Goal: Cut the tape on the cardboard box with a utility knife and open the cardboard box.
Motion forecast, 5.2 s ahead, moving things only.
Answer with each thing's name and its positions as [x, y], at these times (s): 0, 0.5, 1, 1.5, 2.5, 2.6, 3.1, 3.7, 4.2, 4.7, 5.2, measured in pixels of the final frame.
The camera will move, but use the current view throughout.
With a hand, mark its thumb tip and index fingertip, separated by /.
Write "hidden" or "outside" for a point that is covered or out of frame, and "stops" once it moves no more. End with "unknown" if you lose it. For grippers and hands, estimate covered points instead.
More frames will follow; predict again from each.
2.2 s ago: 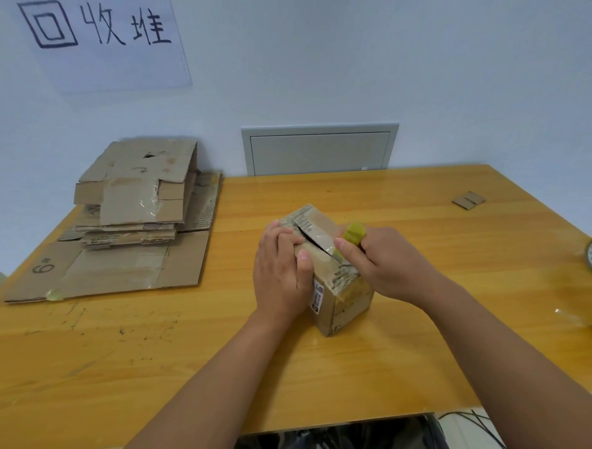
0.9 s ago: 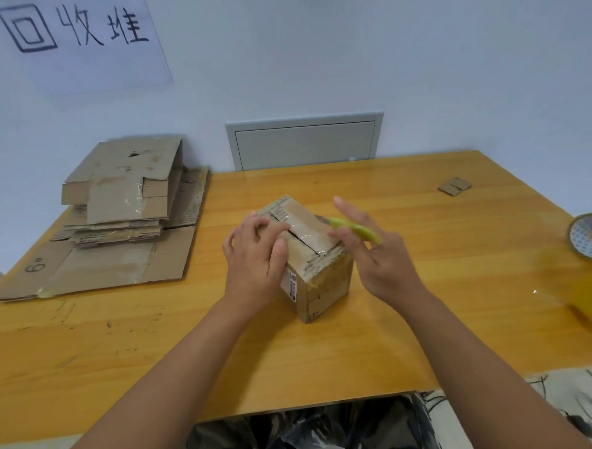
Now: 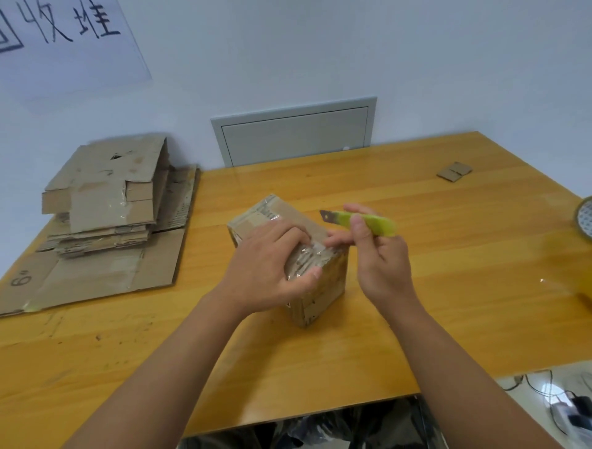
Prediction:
small cardboard box with shipping label: [294, 259] [293, 261] [277, 260] [285, 260] stops
yellow-green utility knife: [359, 222] [358, 245] [375, 256] [377, 255] [372, 252] [373, 256] [381, 263] [367, 232] [368, 232] [392, 233] [366, 227]
left hand: [319, 267]/[304, 250] [323, 266]/[303, 244] [324, 254]/[303, 247] [338, 282]/[316, 238] [336, 272]/[318, 225] [333, 272]/[318, 226] [330, 272]/[318, 227] [327, 268]/[320, 228] [321, 245]/[327, 216] [318, 227]/[320, 215] [317, 227]/[322, 214]
right hand: [357, 216]/[331, 234] [356, 236]/[344, 275] [363, 249]/[361, 242] [367, 249]/[364, 244] [364, 246]/[360, 240] [363, 250]/[358, 244] [369, 256]/[365, 253] [359, 237]/[354, 210] [359, 230]/[358, 205] [379, 232]/[379, 226] [361, 222]/[353, 232]

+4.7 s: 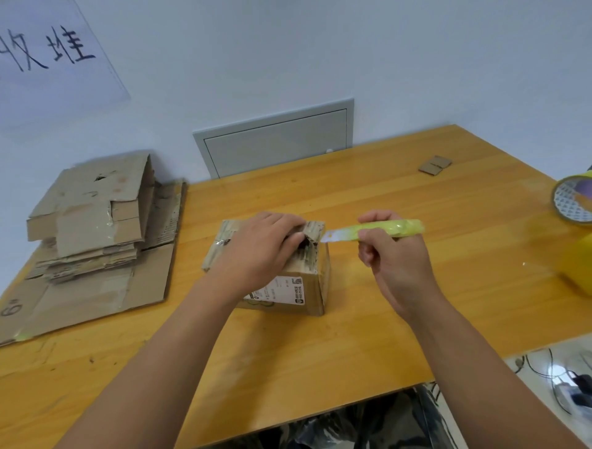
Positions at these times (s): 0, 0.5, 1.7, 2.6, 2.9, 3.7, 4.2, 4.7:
small cardboard box with shipping label: [270, 265] [271, 266] [273, 273] [261, 256] stops
yellow-green utility knife: [372, 231] [348, 227] [342, 267] [330, 228] [347, 223] [332, 220] [331, 228] [346, 236]
left hand: [301, 231]/[303, 219] [300, 231]/[305, 218] [269, 219]/[266, 204] [297, 275]/[292, 234] [301, 273]/[293, 236] stops
right hand: [360, 231]/[359, 225] [343, 222]/[336, 233] [330, 255]/[320, 238] [305, 235]/[306, 221] [342, 228]/[332, 209] [325, 221]/[323, 236] [323, 231]/[311, 231] [337, 233]/[331, 230]

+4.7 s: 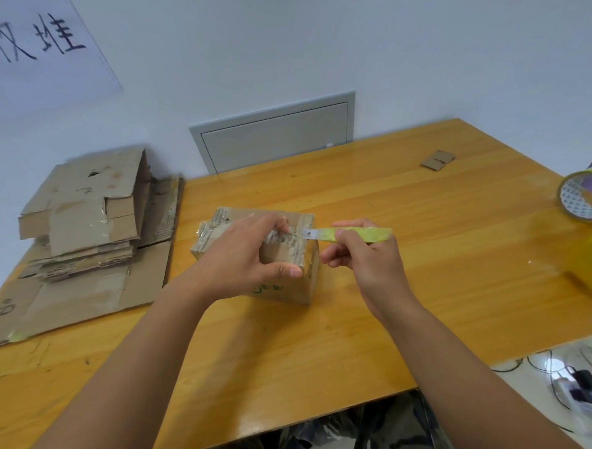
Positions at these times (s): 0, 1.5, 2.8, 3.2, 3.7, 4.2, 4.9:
yellow-green utility knife: [348, 234] [330, 250] [333, 218] [334, 215] [363, 204] [338, 268] [338, 288]
left hand: [302, 271]/[291, 232] [279, 222]/[279, 194] [290, 219]/[297, 202] [292, 216]/[299, 204] [272, 214]/[272, 202] [289, 223]/[291, 199] [226, 247]/[188, 204]
right hand: [339, 232]/[332, 228] [318, 243]/[310, 223] [332, 209]/[329, 216] [335, 205]/[333, 210] [369, 197]/[359, 193] [355, 271]/[336, 249] [286, 243]/[288, 226]

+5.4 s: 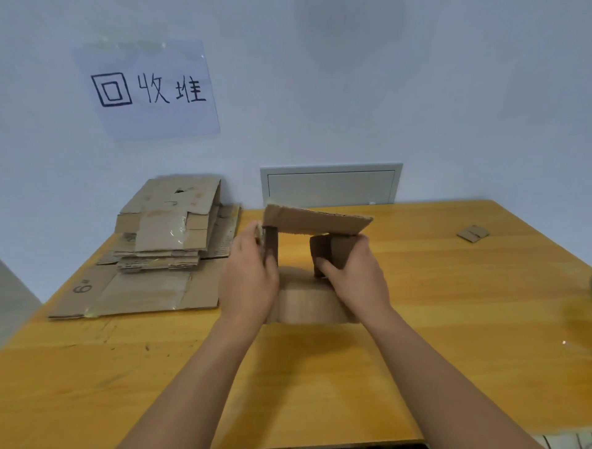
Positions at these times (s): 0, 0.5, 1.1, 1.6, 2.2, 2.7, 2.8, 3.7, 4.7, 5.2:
small cardboard box with shipping label: [308, 265] [268, 265] [279, 252] [285, 254] [287, 282] [292, 282] [292, 281] [291, 282] [285, 274] [301, 267]
left hand: [267, 249]/[257, 219] [248, 258]/[197, 222] [220, 271]/[234, 233] [237, 265]/[212, 245] [254, 287]/[233, 255] [269, 278]/[265, 260] [270, 276]/[264, 258] [301, 298]/[285, 263] [294, 280]/[273, 260] [289, 276]/[278, 280]
right hand: [321, 257]/[349, 232] [321, 249]/[312, 260] [346, 234]/[326, 229] [338, 275]/[333, 247] [333, 276]/[332, 254] [329, 279]/[328, 261] [313, 274]/[312, 254] [302, 273]/[315, 251] [320, 283]/[337, 260] [321, 267]/[341, 246]

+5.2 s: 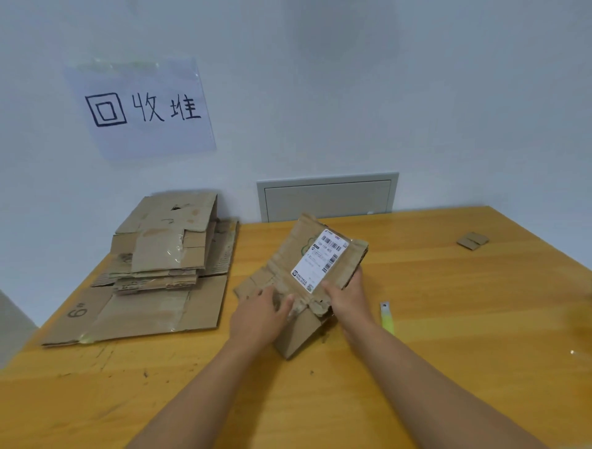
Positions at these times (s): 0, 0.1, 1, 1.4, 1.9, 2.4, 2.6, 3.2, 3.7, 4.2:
small cardboard box with shipping label: [302, 282] [304, 281] [282, 282] [220, 252] [166, 213] [173, 232] [176, 237] [181, 241] [180, 241] [164, 227]
left hand: [289, 293]/[278, 296] [277, 291]/[275, 291] [242, 273]/[240, 269] [179, 268]/[169, 242] [127, 218]/[129, 207] [140, 250]/[150, 227] [147, 241]/[153, 230] [177, 238]/[175, 226] [185, 251]/[174, 231] [178, 236]/[176, 228]
right hand: [322, 282]/[341, 259] [327, 277]/[340, 256] [330, 274]/[329, 248] [268, 247]/[263, 231] [193, 211]/[196, 196] [183, 220]/[192, 208] [172, 232]/[178, 217] [181, 234]/[193, 221] [181, 235]/[193, 221] [195, 232]/[197, 215]

